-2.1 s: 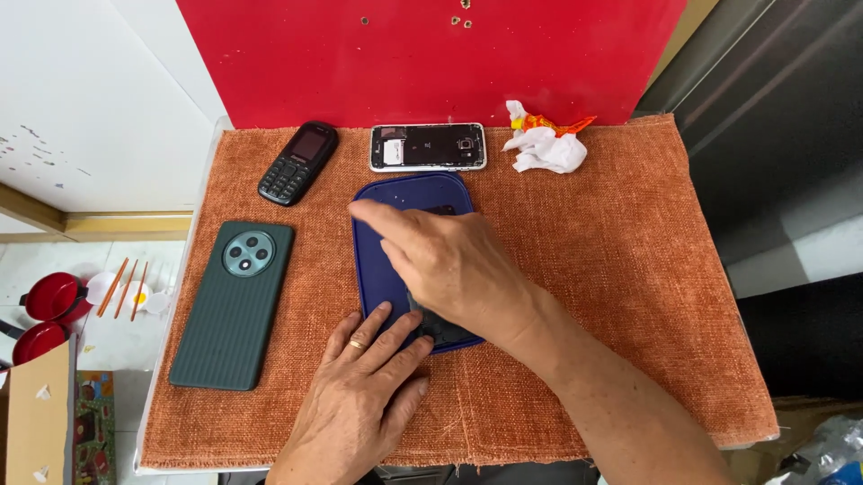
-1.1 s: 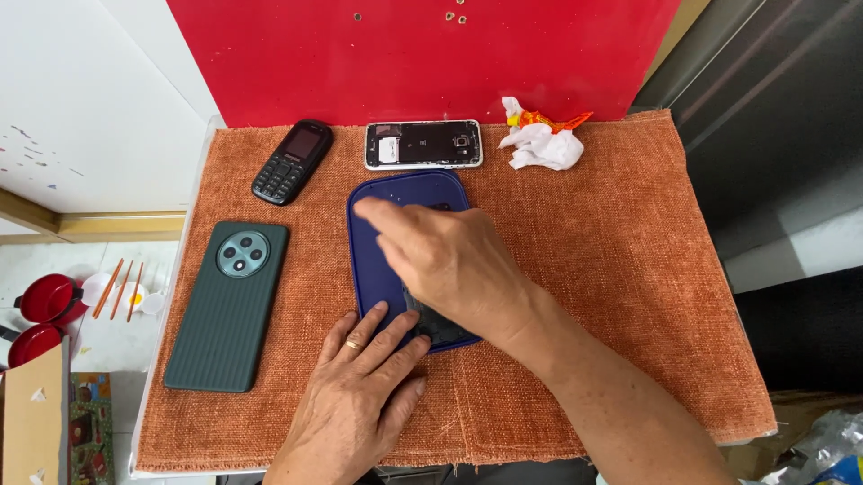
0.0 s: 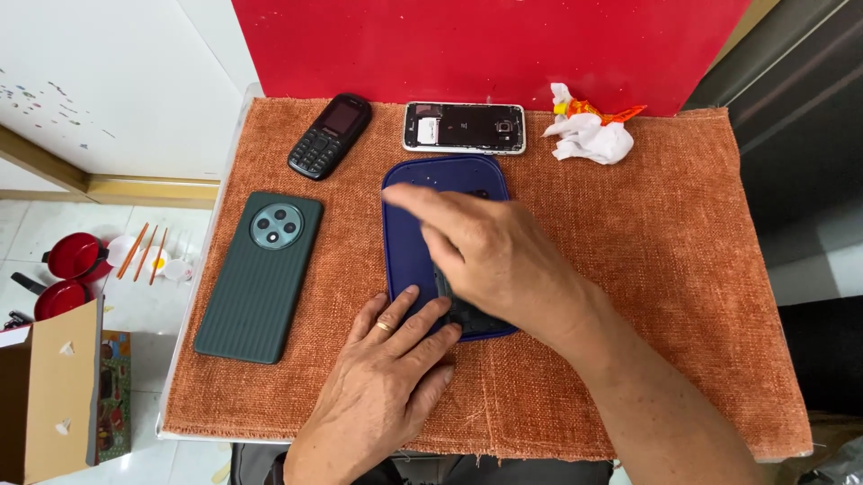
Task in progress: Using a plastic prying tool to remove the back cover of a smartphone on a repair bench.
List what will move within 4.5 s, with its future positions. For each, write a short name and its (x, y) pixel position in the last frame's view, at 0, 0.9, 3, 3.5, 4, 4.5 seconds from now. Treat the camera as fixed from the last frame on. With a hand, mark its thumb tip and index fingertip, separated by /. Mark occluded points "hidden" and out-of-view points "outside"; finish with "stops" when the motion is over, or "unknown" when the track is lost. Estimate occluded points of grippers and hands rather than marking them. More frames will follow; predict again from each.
right hand: (430, 225)/(392, 187) (425, 219)/(398, 186) (420, 237)/(423, 233) unknown

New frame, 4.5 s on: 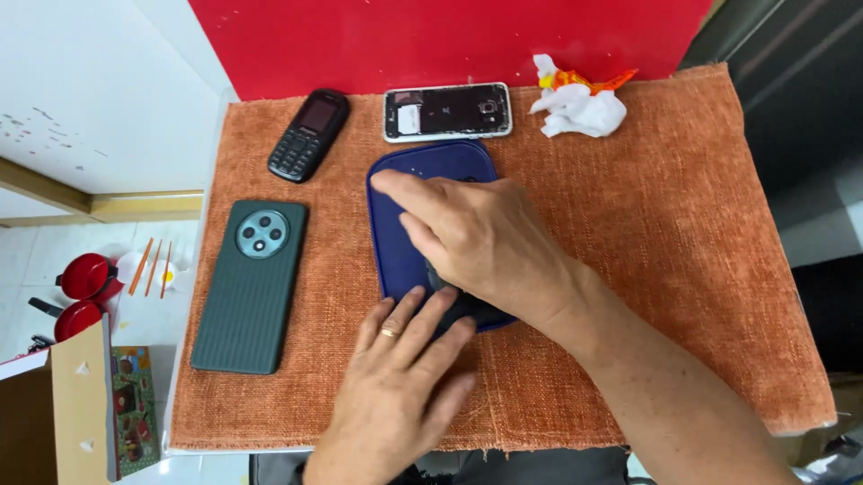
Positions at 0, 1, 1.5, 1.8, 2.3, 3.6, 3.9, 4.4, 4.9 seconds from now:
left hand: (477, 372)/(472, 323) (479, 379)/(477, 339) (500, 399)/(490, 337) (491, 385)/(484, 344) (488, 382)/(482, 345) (481, 384)/(478, 345) stops

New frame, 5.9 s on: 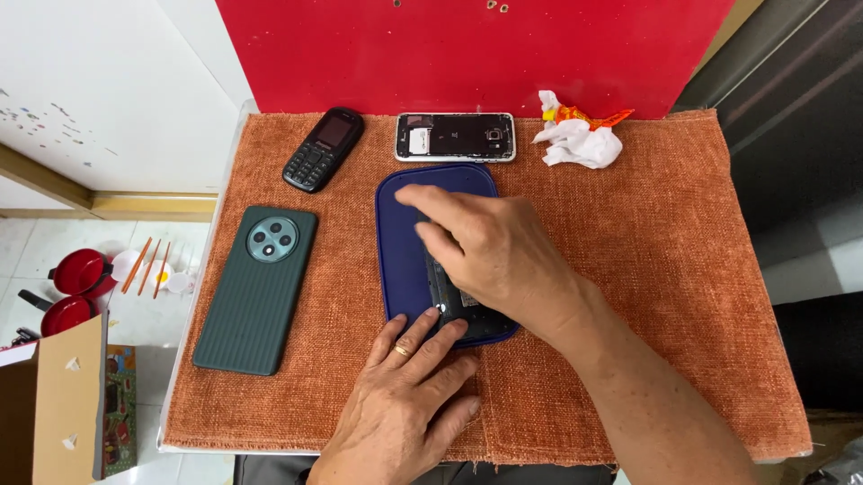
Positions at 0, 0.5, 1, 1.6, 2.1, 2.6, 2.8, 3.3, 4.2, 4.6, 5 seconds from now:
left hand: (477, 399)/(475, 363) (475, 400)/(475, 365) (474, 395)/(473, 359) (470, 396)/(472, 367) (377, 293)/(374, 277) (170, 411)/(125, 374) (449, 373)/(469, 344) (467, 385)/(469, 357) (466, 386)/(469, 359) (466, 387)/(469, 358) (469, 390)/(470, 350)
right hand: (422, 224)/(393, 195) (419, 226)/(391, 198) (421, 234)/(378, 203) (419, 229)/(380, 194) (421, 234)/(389, 202) (431, 227)/(394, 197) (429, 233)/(379, 202) (421, 226)/(403, 197) (416, 227)/(391, 196) (418, 252)/(393, 177) (425, 233)/(391, 196)

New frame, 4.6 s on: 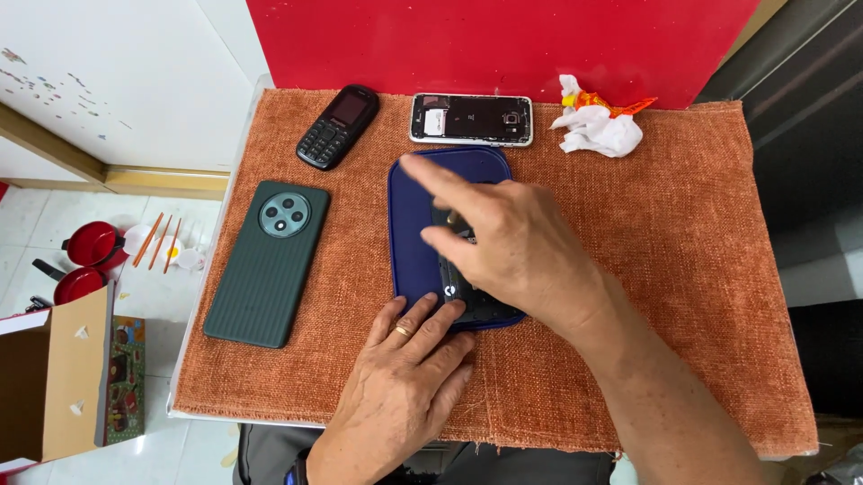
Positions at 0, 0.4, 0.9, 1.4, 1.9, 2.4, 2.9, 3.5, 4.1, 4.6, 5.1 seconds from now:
small brass-colored screwdriver: hidden hidden hidden hidden hidden hidden hidden hidden (458, 211) (448, 221) (536, 147)
left hand: (470, 367)/(474, 339) (473, 371)/(475, 331) (471, 371)/(474, 334) (470, 370)/(473, 336) (471, 371)/(474, 337) (471, 369)/(473, 338) (469, 370)/(473, 336) (469, 371)/(473, 337) (469, 372)/(472, 338) (468, 371)/(472, 339) (449, 242)/(451, 231)
right hand: (429, 230)/(406, 151) (436, 210)/(404, 171) (431, 205)/(407, 173) (427, 211)/(391, 177) (450, 210)/(403, 177) (449, 211)/(406, 178) (437, 209)/(399, 176) (454, 212)/(404, 170) (441, 212)/(413, 165) (457, 190)/(424, 147) (554, 119)/(541, 65)

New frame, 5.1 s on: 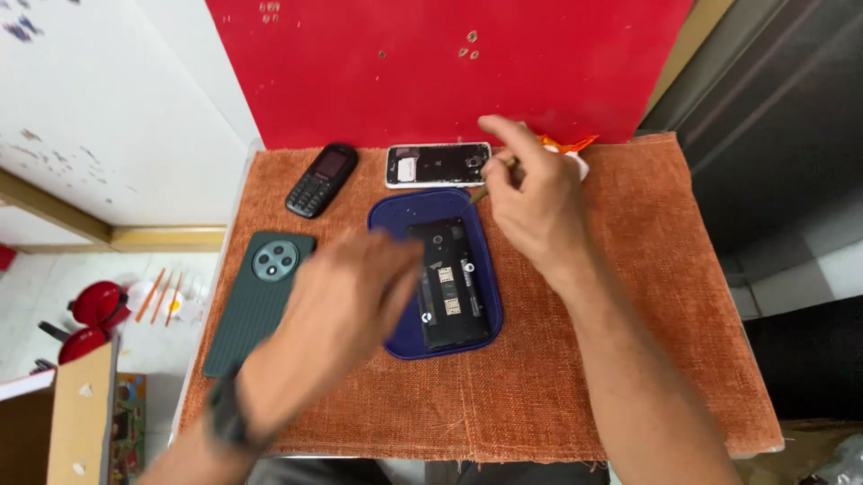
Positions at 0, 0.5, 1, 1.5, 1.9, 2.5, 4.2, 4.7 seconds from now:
small brass-colored screwdriver: (485, 187) (484, 183) (496, 190) (469, 264) (488, 268) hidden hidden hidden
left hand: (417, 274)/(419, 263) (458, 203)/(462, 197) (388, 245)/(382, 260) (440, 385)/(443, 338) stops
right hand: (498, 163)/(481, 122) (496, 157)/(483, 116) (518, 145)/(494, 109) (489, 227)/(456, 205) (500, 223)/(472, 205) (491, 239)/(463, 228) (460, 273)/(453, 273) (420, 276)/(422, 270)

